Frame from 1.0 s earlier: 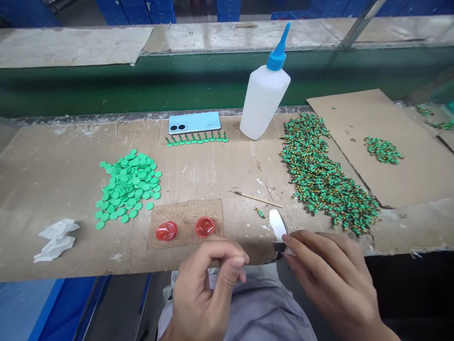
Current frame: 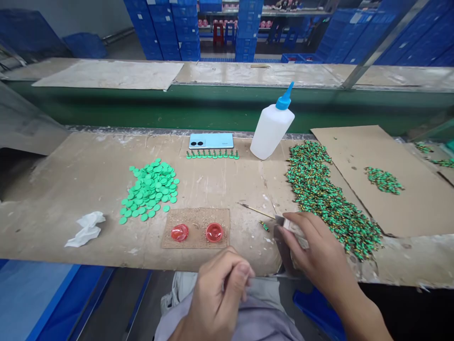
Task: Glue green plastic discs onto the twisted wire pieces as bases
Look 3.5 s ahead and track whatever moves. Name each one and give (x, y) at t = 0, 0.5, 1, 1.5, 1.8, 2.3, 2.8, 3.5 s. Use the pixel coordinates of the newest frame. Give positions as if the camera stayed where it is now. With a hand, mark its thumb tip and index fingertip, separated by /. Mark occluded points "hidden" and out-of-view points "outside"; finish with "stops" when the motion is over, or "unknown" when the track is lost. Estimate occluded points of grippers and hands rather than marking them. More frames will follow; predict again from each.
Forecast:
utility knife with white handle: (291, 226) (270, 212) (275, 227) (283, 252) (291, 277) (285, 301) (278, 323) (276, 328)
left hand: (240, 264)/(252, 287) outside/(292, 331) unknown
right hand: (283, 227)/(284, 217) (265, 212)/(264, 208) unknown

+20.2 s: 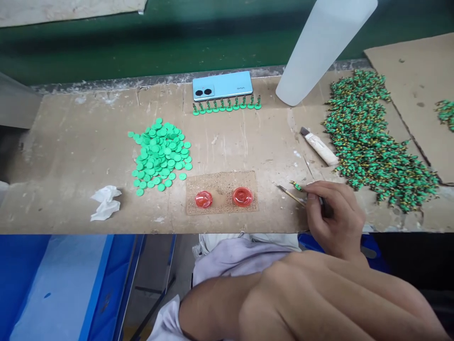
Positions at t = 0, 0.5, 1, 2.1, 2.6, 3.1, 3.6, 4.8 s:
thin wooden glue brush: (294, 197) (294, 197) (294, 197) (297, 199) (314, 203) (335, 208) (361, 215) hidden
right hand: (310, 195)/(304, 192) (311, 196)/(302, 191) (312, 195)/(307, 190) (302, 204)/(301, 207) unknown

